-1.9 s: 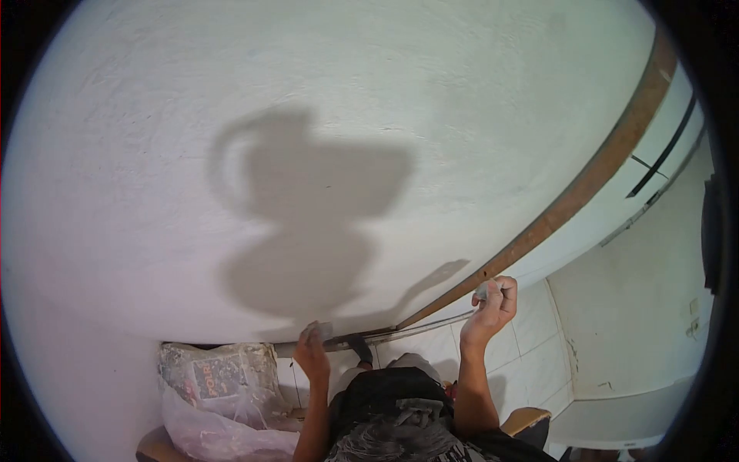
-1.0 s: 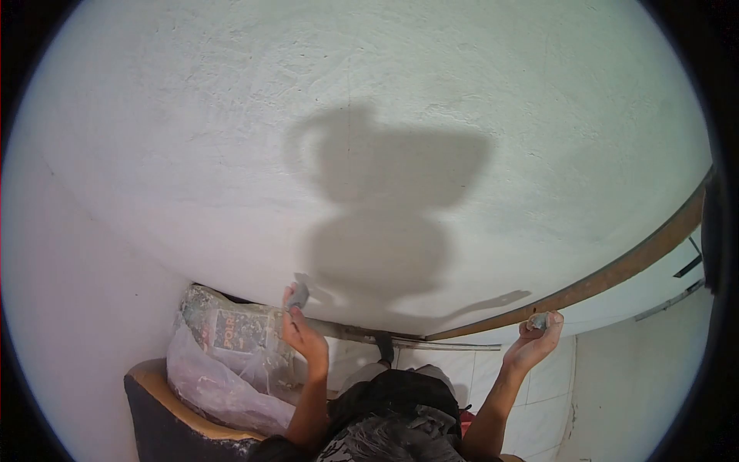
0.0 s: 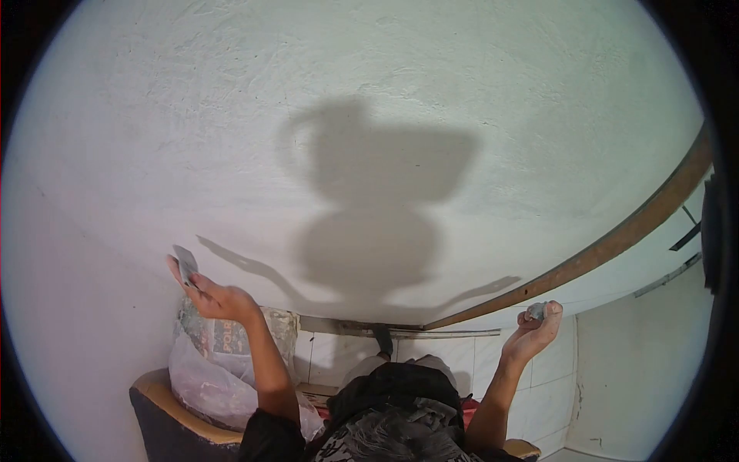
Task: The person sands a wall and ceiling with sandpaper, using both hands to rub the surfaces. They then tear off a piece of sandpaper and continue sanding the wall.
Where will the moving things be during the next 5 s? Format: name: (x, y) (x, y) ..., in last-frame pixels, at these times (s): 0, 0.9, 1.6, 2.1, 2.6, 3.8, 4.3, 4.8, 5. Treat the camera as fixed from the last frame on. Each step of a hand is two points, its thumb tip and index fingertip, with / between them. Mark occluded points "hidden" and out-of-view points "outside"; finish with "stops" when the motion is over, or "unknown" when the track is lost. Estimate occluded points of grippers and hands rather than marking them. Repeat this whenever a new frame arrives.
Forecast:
larger folded gray sandpaper: (186, 266) (166, 149) (173, 166) (174, 170) (189, 183) (245, 116) (263, 94) stops
small folded gray sandpaper: (536, 312) (539, 274) (527, 226) (522, 227) (565, 212) (522, 149) (490, 116) (451, 115) (473, 107)
left hand: (194, 274)/(176, 261) (175, 151)/(146, 127) (179, 168)/(153, 144) (181, 171)/(157, 148) (196, 186)/(170, 164) (251, 122)/(241, 104) (270, 95)/(260, 83) (259, 92)/(251, 78) (263, 93)/(256, 80)
right hand: (557, 305)/(549, 307) (551, 276)/(546, 274) (518, 227)/(528, 223) (514, 231)/(524, 224) (557, 217)/(563, 217) (511, 150)/(518, 151) (482, 115)/(489, 116) (448, 115)/(452, 116) (470, 108)/(473, 110)

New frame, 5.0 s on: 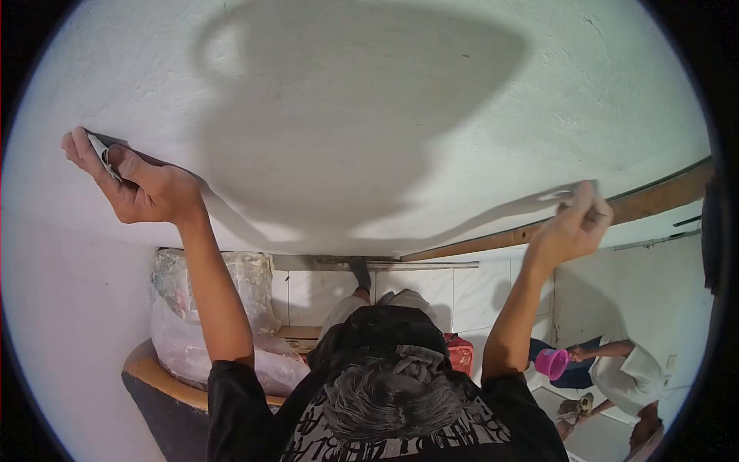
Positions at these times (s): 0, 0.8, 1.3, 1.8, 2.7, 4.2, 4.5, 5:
larger folded gray sandpaper: (104, 155) (97, 235) (86, 273) (89, 323) (96, 353) (145, 443) hidden hidden
small folded gray sandpaper: (590, 188) (617, 251) (600, 276) (586, 293) (588, 315) (564, 358) (557, 369) (545, 369)
left hand: (116, 149)/(86, 130) (113, 233)/(71, 218) (108, 271)/(63, 257) (108, 321)/(63, 305) (111, 354)/(69, 338) (159, 430)/(109, 453) unknown
right hand: (585, 188)/(587, 193) (607, 243)/(609, 246) (590, 271)/(596, 271) (599, 295)/(601, 295) (588, 315)/(590, 314) (565, 360)/(571, 359) (561, 371)/(563, 371) (547, 371)/(551, 372)

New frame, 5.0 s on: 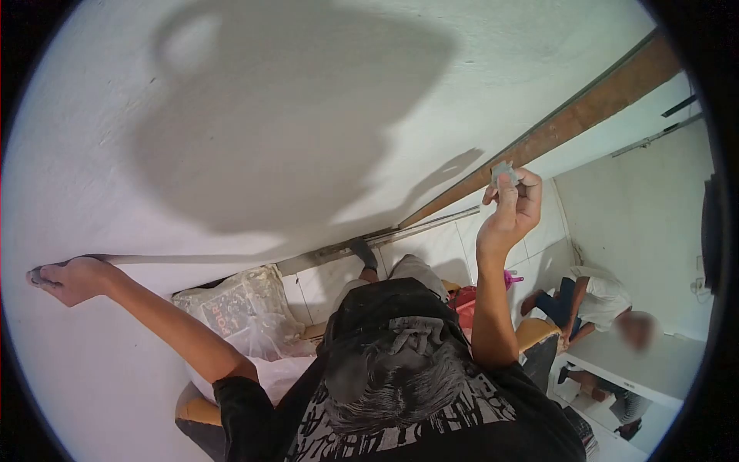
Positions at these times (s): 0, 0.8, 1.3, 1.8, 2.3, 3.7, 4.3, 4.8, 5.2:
larger folded gray sandpaper: (40, 276) (39, 259) (90, 266) (36, 290) (50, 292) (231, 182) (418, 225) (424, 240) (412, 262)
small folded gray sandpaper: (502, 174) (529, 227) (517, 242) (506, 255) (509, 230) (492, 230) (447, 237) (437, 249) (423, 264)
left hand: (48, 268)/(37, 267) (50, 252)/(33, 249) (94, 265)/(74, 262) (41, 287)/(45, 265) (60, 288)/(54, 276) (284, 188)/(226, 144) (415, 221)/(416, 215) (430, 253)/(426, 236) (413, 262)/(414, 253)
right hand: (507, 175)/(514, 176) (530, 222)/(528, 222) (490, 299)/(501, 291) (504, 252)/(500, 254) (505, 229)/(504, 230) (487, 230)/(494, 232) (449, 239)/(447, 228) (439, 253)/(441, 244) (427, 267)/(430, 254)

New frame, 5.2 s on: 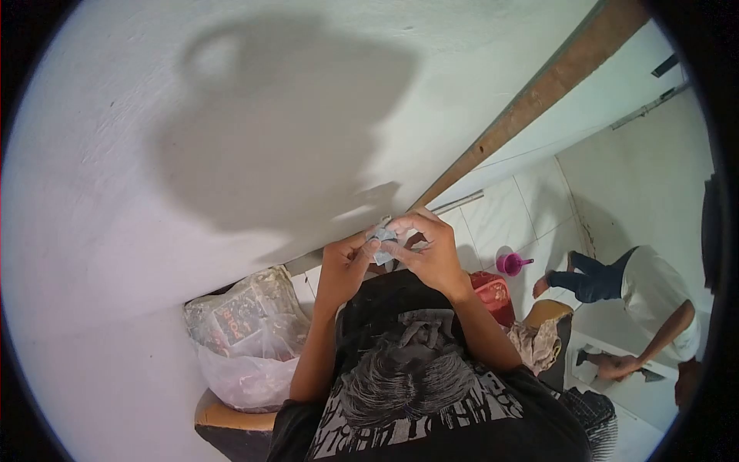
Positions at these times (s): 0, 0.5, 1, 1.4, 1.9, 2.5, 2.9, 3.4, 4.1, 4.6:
larger folded gray sandpaper: (380, 240) (296, 238) (252, 255) (251, 261) (239, 274) (239, 278) (239, 279) (208, 278) (97, 295) (101, 300)
small folded gray sandpaper: (389, 240) (511, 115) (443, 101) (474, 97) (488, 101) (462, 103) (445, 114) (409, 138) (442, 145) (481, 148)
left hand: (379, 239)/(383, 231) (281, 237)/(295, 226) (235, 257)/(244, 241) (231, 264)/(243, 249) (221, 278)/(229, 264) (224, 282)/(229, 265) (221, 281)/(229, 267) (196, 284)/(198, 274) (109, 286)/(114, 286) (108, 294)/(121, 294)
right hand: (394, 243)/(395, 229) (508, 118)/(525, 109) (441, 111)/(453, 97) (459, 99)/(491, 86) (507, 109)/(502, 96) (477, 96)/(481, 91) (453, 109)/(453, 105) (417, 140)/(416, 135) (447, 147)/(451, 141) (492, 148)/(501, 131)

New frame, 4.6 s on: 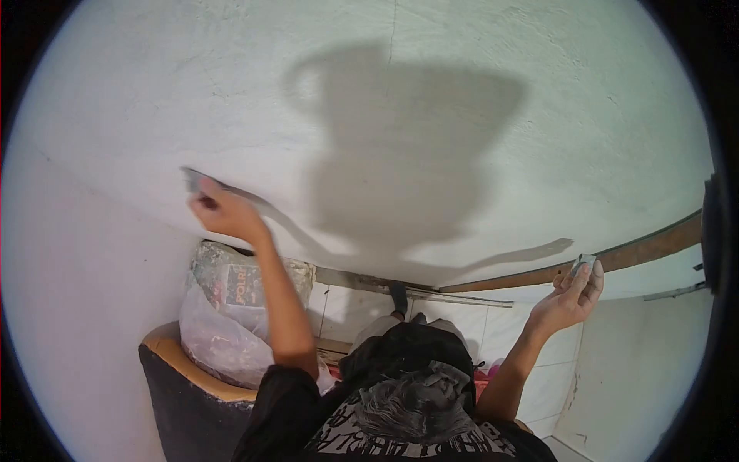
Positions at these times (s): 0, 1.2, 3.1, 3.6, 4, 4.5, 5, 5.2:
larger folded gray sandpaper: (194, 179) (288, 226) (432, 275) (446, 276) (352, 263) (433, 261) (515, 309) (508, 304)
small folded gray sandpaper: (584, 264) (579, 262) (568, 269) (570, 283) (574, 291) (562, 292) hidden hidden
left hand: (209, 180)/(221, 191) (297, 224)/(294, 227) (437, 270)/(437, 274) (439, 273)/(446, 265) (352, 266)/(354, 266) (427, 261)/(428, 255) (506, 308)/(508, 305) (503, 304)/(504, 300)
right hand: (591, 267)/(597, 260) (586, 268)/(588, 265) (575, 272)/(578, 271) (578, 283)/(582, 269) (583, 293)/(585, 285) (568, 293)/(571, 285) (523, 315)/(534, 302) (528, 324)/(531, 312)

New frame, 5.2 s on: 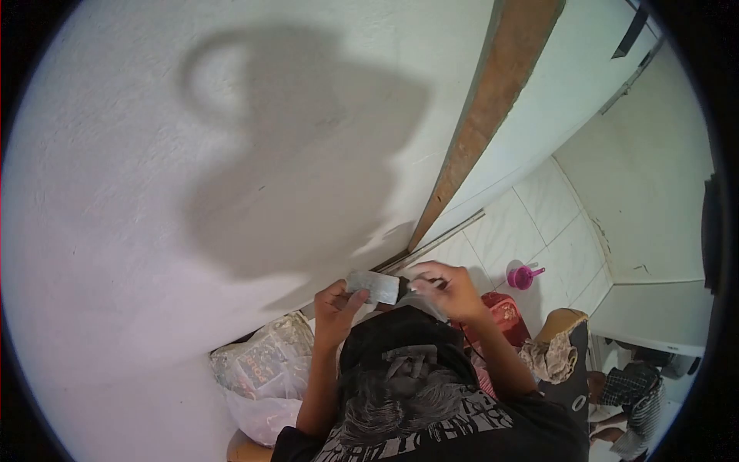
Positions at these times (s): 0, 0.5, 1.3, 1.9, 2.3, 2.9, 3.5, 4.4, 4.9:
larger folded gray sandpaper: (373, 288) (317, 271) (337, 240) (340, 243) (345, 242) (358, 279) (340, 332) (318, 361) (309, 369)
pink plastic stool: hidden (518, 386) (518, 386) (518, 386) (501, 395) (484, 404) outside hidden hidden
left hand: (366, 292)/(366, 287) (319, 279)/(311, 281) (332, 253)/(320, 256) (330, 259)/(323, 255) (335, 256)/(325, 256) (347, 291)/(336, 284) (320, 325)/(325, 327) (309, 363)/(310, 359) (303, 369)/(302, 356)
right hand: (421, 285)/(417, 271) (476, 366)/(473, 360) (474, 359)/(487, 350) (477, 389)/(486, 355) (478, 400)/(473, 377) (451, 394)/(458, 368) (422, 430)/(443, 413) (440, 452)/(460, 438) (471, 354)/(485, 334)

